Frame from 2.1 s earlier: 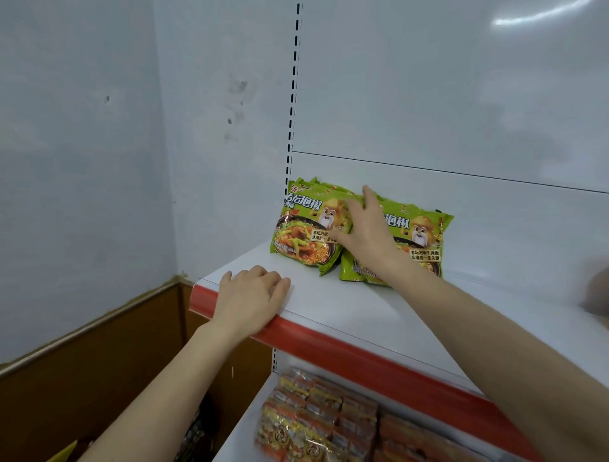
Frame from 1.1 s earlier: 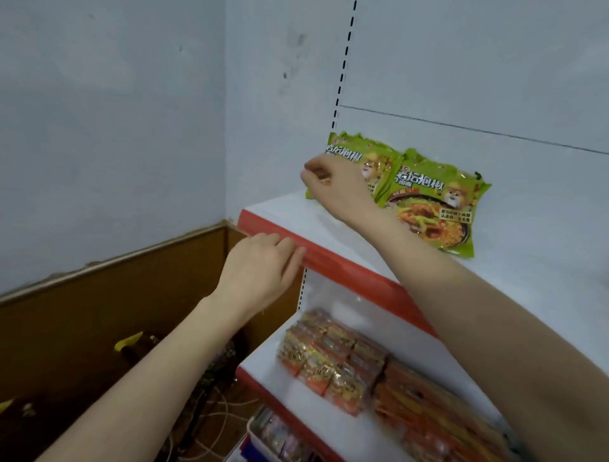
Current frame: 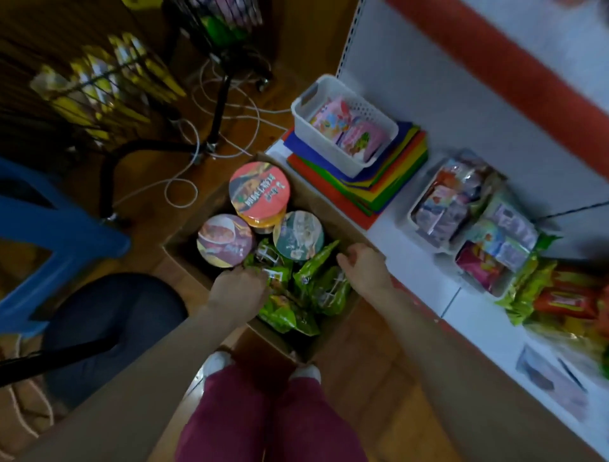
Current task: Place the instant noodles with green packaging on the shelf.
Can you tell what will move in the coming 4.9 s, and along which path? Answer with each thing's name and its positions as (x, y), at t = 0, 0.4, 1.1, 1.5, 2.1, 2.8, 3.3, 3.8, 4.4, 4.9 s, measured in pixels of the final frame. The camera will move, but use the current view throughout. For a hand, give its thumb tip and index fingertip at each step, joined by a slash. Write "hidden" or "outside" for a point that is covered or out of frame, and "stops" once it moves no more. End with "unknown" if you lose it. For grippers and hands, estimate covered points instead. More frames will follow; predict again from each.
green instant noodle packet: (285, 312) (296, 320) (297, 300) (250, 268) hidden hidden hidden hidden hidden hidden
green instant noodle packet: (314, 267) (312, 272) (330, 262) (350, 231) hidden hidden hidden hidden hidden hidden
left hand: (270, 291)/(257, 276) (275, 323)/(283, 290) (284, 302)/(286, 279) (239, 275)/(226, 256) unknown
right hand: (339, 253)/(345, 256) (305, 260)/(317, 274) (337, 270)/(334, 268) (371, 248)/(364, 232) unknown

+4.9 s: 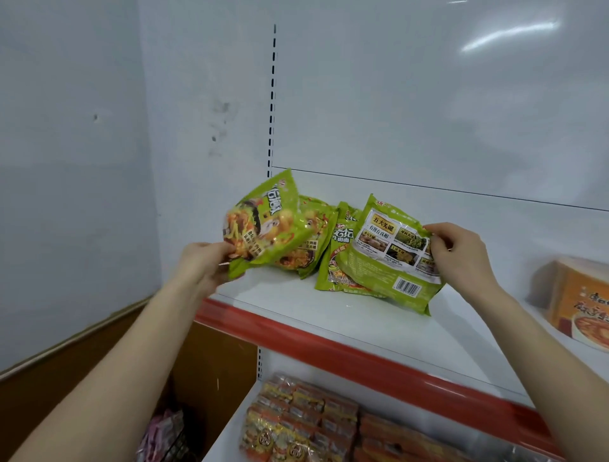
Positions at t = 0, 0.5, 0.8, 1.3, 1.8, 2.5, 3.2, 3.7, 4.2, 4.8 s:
green instant noodle packet: (340, 252) (340, 252) (340, 252) (340, 252) (340, 252) (340, 252) (340, 252) (340, 252) (374, 290) (374, 257)
green instant noodle packet: (266, 224) (274, 242) stops
green instant noodle packet: (393, 253) (392, 253) (392, 253) (390, 253) (370, 279) (364, 263) (356, 216) (381, 226) (406, 212) (457, 196)
left hand: (235, 252)/(232, 253) (287, 266)/(282, 261) (299, 256)/(276, 272) (295, 256)/(271, 243) (335, 231)/(336, 259) (321, 273)/(319, 253) (335, 219)/(329, 221) (337, 311)/(315, 325) (359, 276)/(321, 294) (350, 256)/(334, 247)
right hand: (440, 235)/(420, 229) (437, 234)/(418, 228) (437, 235)/(419, 229) (436, 234)/(418, 227) (415, 271)/(390, 263) (407, 249)/(402, 251) (387, 234)/(370, 239) (402, 231)/(410, 217) (432, 210)/(435, 201) (485, 196)/(489, 181)

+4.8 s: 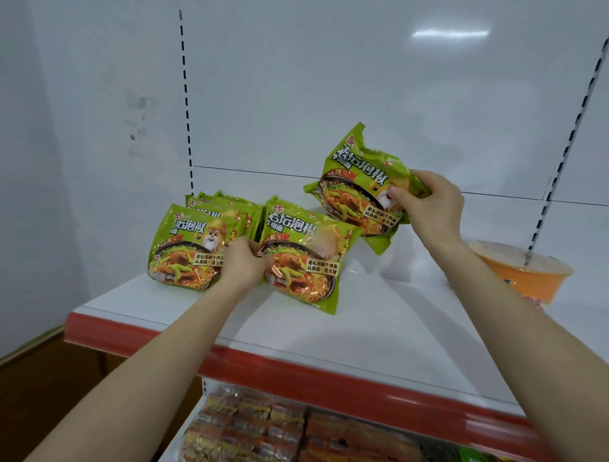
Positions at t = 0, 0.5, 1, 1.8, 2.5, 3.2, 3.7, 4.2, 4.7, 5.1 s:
green instant noodle packet: (304, 254) (289, 250) hidden hidden hidden hidden hidden hidden hidden hidden
green instant noodle packet: (366, 189) (345, 222) (300, 249) (284, 253) (279, 250) (268, 263) stops
left hand: (273, 256)/(257, 248) (274, 250)/(260, 247) (269, 281)/(259, 281) (261, 311)/(254, 319) (260, 304)/(243, 318) outside outside outside outside outside
right hand: (391, 187)/(395, 172) (368, 213)/(372, 199) (316, 232)/(319, 225) (293, 282)/(326, 237) (309, 265)/(333, 259) outside outside outside outside outside

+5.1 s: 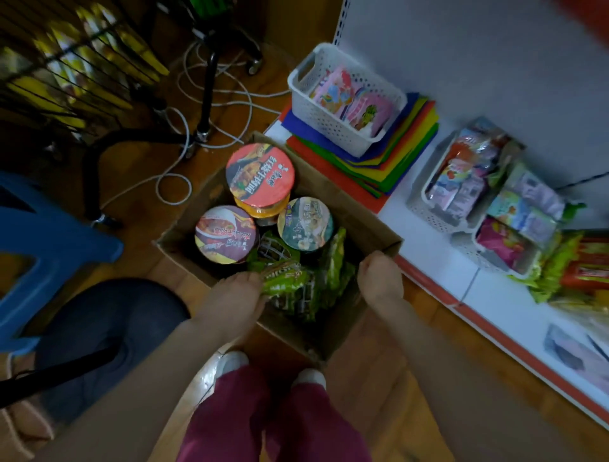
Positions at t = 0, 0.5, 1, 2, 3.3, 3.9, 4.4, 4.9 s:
green instant noodle packet: (283, 281) (276, 282) (259, 253) hidden hidden hidden hidden hidden
left hand: (271, 290)/(261, 281) (264, 297)/(255, 278) (260, 247)/(244, 246) unknown
right hand: (367, 262)/(367, 268) (324, 265)/(346, 261) (331, 258)/(335, 259) unknown

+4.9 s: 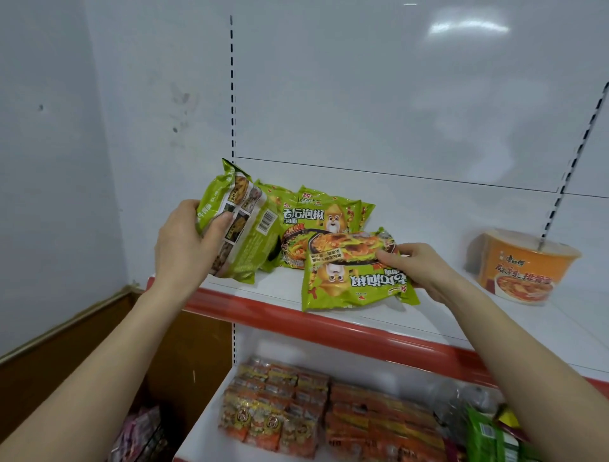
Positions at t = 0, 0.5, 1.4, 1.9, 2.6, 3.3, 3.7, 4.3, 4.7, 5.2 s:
green instant noodle packet: (239, 224) (215, 214) (221, 203) (250, 222) (245, 236) (228, 212) (222, 233) (224, 238) stops
green instant noodle packet: (354, 271) (334, 227) (317, 238) stops
left hand: (225, 209)/(209, 207) (203, 203)/(187, 200) (215, 204)/(195, 192) (252, 257)/(250, 234) (231, 206)/(216, 197) (238, 293)/(228, 287) (237, 293)/(228, 287) (238, 293)/(229, 286) (241, 291)/(230, 286) (238, 291)/(221, 270)
right hand: (374, 253)/(376, 261) (343, 188)/(333, 181) (289, 225)/(290, 201) (277, 209)/(282, 200) (273, 191)/(277, 180) (249, 204)/(265, 189) (240, 223)/(263, 188) (238, 239)/(244, 218) (227, 253)/(233, 231) (237, 247)/(236, 231)

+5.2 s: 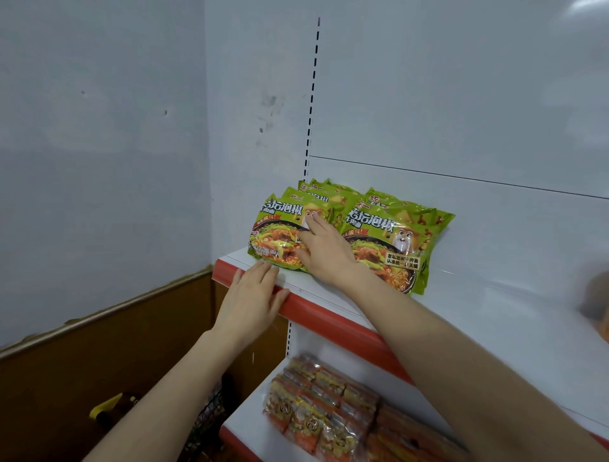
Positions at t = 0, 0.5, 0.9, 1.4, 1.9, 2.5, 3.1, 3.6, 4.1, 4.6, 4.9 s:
green instant noodle packet: hidden hidden outside outside outside outside outside outside outside (250, 363) (260, 338)
green instant noodle packet: hidden hidden outside outside outside outside outside outside outside (373, 269) (402, 280)
left hand: (290, 287)/(279, 263) (253, 419)/(247, 413) outside outside outside outside outside outside outside (212, 367)/(207, 350) (239, 315)/(234, 304)
right hand: (296, 244)/(298, 228) (236, 281)/(236, 274) outside outside outside outside outside outside (291, 451)/(305, 435) (428, 248)/(438, 238) (437, 266)/(435, 252)

